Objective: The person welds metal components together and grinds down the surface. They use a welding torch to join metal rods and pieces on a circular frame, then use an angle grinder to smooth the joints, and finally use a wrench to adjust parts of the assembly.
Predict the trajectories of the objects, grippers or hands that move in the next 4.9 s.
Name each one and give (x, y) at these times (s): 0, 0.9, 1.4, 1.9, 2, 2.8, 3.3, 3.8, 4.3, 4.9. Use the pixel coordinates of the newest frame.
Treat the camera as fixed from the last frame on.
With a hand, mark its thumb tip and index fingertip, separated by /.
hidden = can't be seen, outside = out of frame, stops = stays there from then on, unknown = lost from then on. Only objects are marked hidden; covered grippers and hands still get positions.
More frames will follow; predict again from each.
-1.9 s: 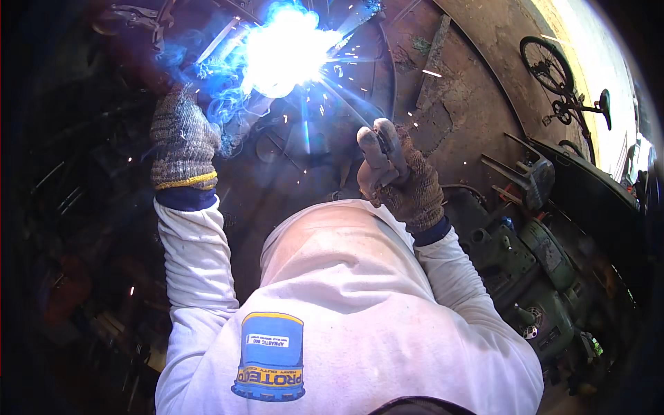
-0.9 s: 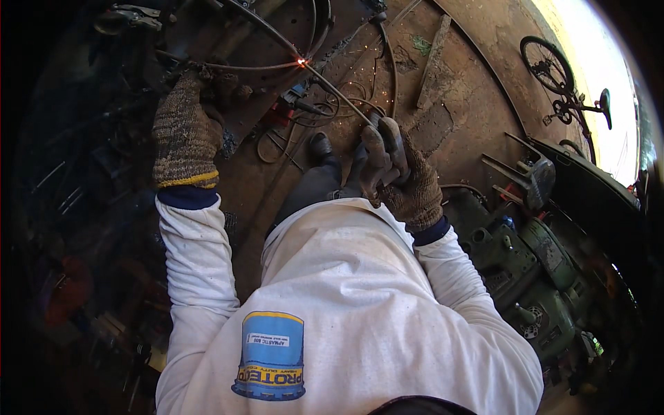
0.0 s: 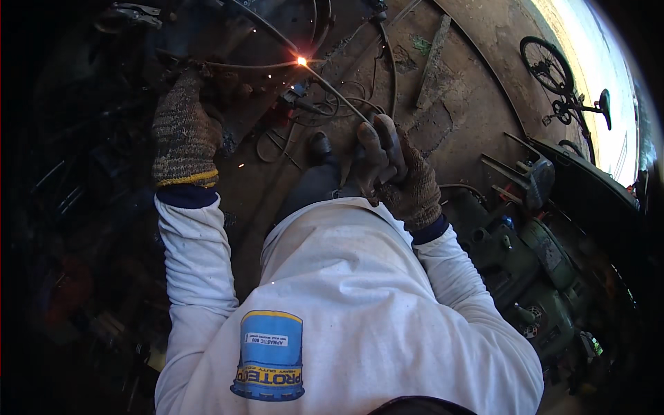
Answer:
welding electrode holder with rod: (381, 147) (423, 135) (434, 137) (434, 133) (437, 130) (478, 125) (423, 142) (396, 160) (349, 166) (349, 157)
left hand: (209, 100)/(202, 72) (208, 94)/(205, 65) (209, 91)/(207, 56) (212, 90)/(211, 60) (212, 89)/(211, 61) (219, 73)/(219, 52) (212, 82)/(214, 57) (203, 94)/(203, 58) (182, 89)/(191, 63) (185, 93)/(186, 65)
right hand: (398, 166)/(383, 129) (404, 173)/(419, 133) (414, 174)/(427, 139) (415, 175)/(427, 137) (418, 173)/(429, 134) (445, 163)/(465, 129) (407, 181)/(422, 141) (381, 193)/(402, 147) (353, 186)/(367, 148) (352, 183)/(364, 155)

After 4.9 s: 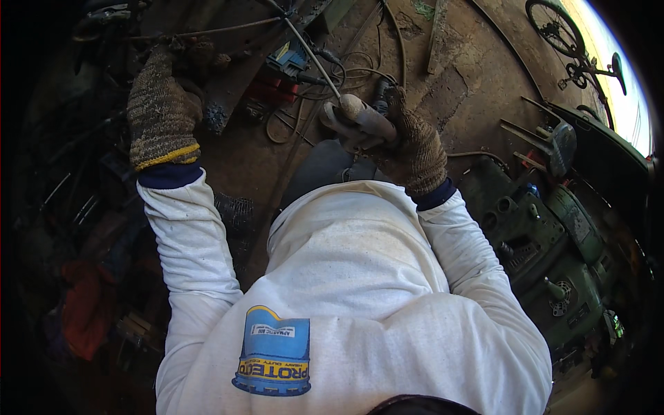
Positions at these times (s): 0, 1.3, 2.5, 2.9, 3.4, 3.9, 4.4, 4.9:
welding electrode holder with rod: (360, 120) (360, 120) (397, 113) (376, 122) (371, 119) (370, 118) stops
left hand: (173, 76)/(170, 48) (187, 73)/(183, 43) (185, 73)/(182, 50) (183, 79)/(176, 50) (185, 79)/(178, 45) (183, 77)/(184, 49) stops
right hand: (366, 148)/(377, 117) (368, 147)/(378, 117) (393, 144)/(404, 99) (375, 155)/(387, 102) (370, 152)/(385, 100) stops

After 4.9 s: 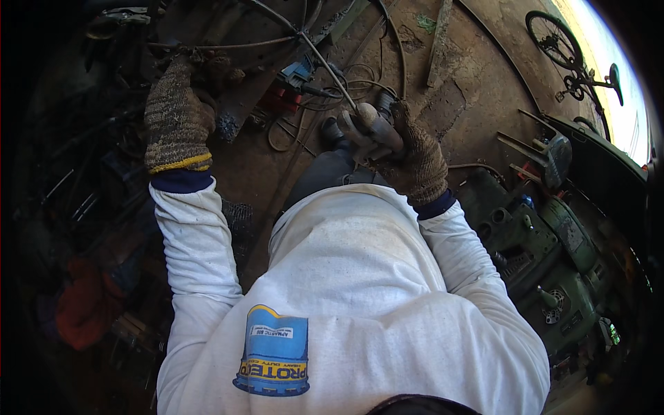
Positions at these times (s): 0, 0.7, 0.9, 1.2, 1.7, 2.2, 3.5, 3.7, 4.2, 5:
welding electrode holder with rod: (373, 129) (410, 117) (411, 119) (411, 119) (395, 127) (400, 128) (445, 99) (516, 23) hidden hidden
left hand: (196, 85)/(196, 58) (200, 79)/(199, 51) (198, 80)/(197, 52) (197, 81)/(197, 54) (206, 79)/(204, 54) (212, 74)/(212, 55) (207, 59)/(215, 48) (203, 47)/(211, 40) (214, 106)/(207, 100) (325, 214)/(323, 211)
right hand: (370, 162)/(386, 112) (389, 154)/(416, 102) (391, 156)/(417, 105) (403, 150)/(417, 109) (389, 161)/(404, 118) (391, 163)/(410, 116) (431, 133)/(450, 86) (498, 70)/(515, 35) unknown

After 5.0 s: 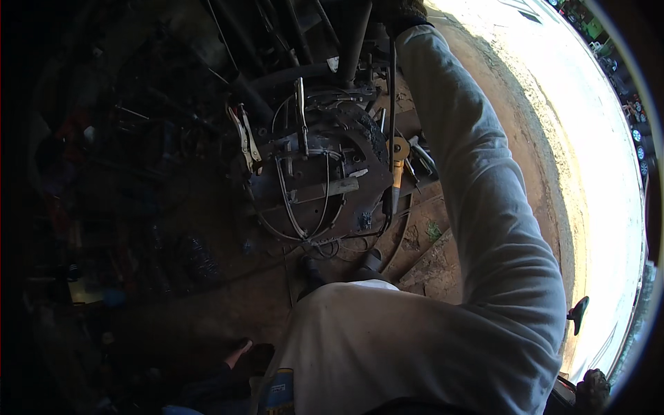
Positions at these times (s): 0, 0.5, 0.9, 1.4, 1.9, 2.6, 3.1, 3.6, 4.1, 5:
yellow angle grinder: (397, 170) (397, 170) (397, 170) (397, 170) (390, 176) (386, 214) (404, 246) (345, 284) (273, 270) (225, 223)
left hand: (261, 321)/(261, 319) (254, 318)/(259, 317) (247, 325)/(256, 324) (247, 328)/(259, 327) (249, 334)/(263, 332) (241, 331)/(252, 328) (239, 314)/(240, 310) (248, 290)/(257, 274) (264, 281)/(259, 281) (208, 223)/(224, 239)
right hand: outside (412, 110)/(427, 100) (380, 214)/(406, 202) (402, 200)/(406, 203) (377, 199)/(393, 197) (387, 245)/(388, 237) (380, 278)/(386, 268) (308, 299)/(332, 294) (273, 299)/(287, 266) (200, 228)/(227, 223)

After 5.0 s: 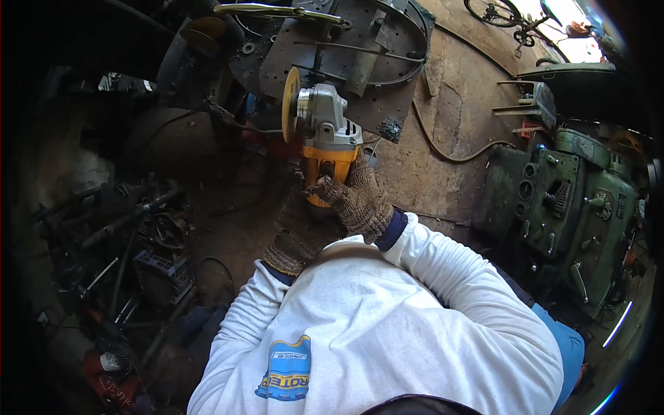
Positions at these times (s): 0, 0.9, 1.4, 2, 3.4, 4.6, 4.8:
yellow angle grinder: (329, 141) (329, 136) (327, 129) (330, 127) (333, 123) stops
left hand: (304, 180)/(338, 172) (351, 224)/(328, 180) (347, 215)/(332, 179) (345, 215)/(329, 178) (347, 213)/(332, 177) (353, 213)/(336, 178) (324, 186)/(339, 171)
right hand: (315, 181)/(326, 143) (319, 169)/(330, 136) (306, 170)/(330, 130) (307, 165)/(335, 124) (308, 162)/(333, 122) (313, 169)/(336, 129) (313, 169)/(333, 133)

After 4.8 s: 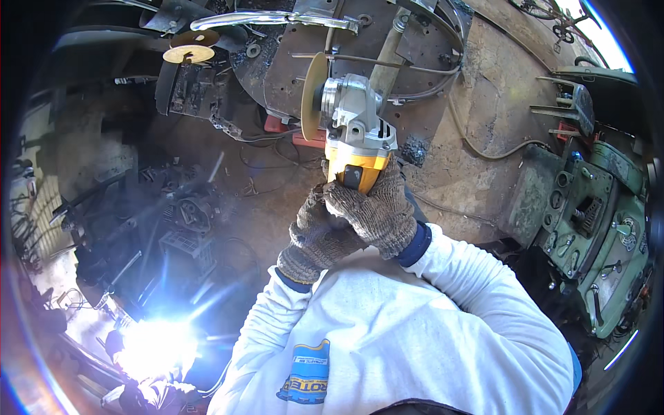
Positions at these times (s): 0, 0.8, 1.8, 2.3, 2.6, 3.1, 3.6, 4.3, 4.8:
yellow angle grinder: (356, 140) (352, 137) (348, 132) (346, 132) (348, 129) (348, 131) (350, 130) (349, 134) (347, 125)
left hand: (341, 205)/(359, 185) (366, 227)/(352, 182) (345, 212)/(345, 183) (338, 213)/(341, 184) (332, 211)/(336, 184) (346, 216)/(344, 182) (337, 203)/(346, 173) (322, 190)/(356, 175) (332, 209)/(337, 182)
right hand: (328, 190)/(353, 149) (324, 186)/(350, 140) (321, 180)/(346, 132) (321, 179)/(343, 135) (320, 177)/(343, 132) (323, 174)/(346, 133) (325, 176)/(348, 133) (326, 180)/(349, 134) (325, 170)/(346, 129)

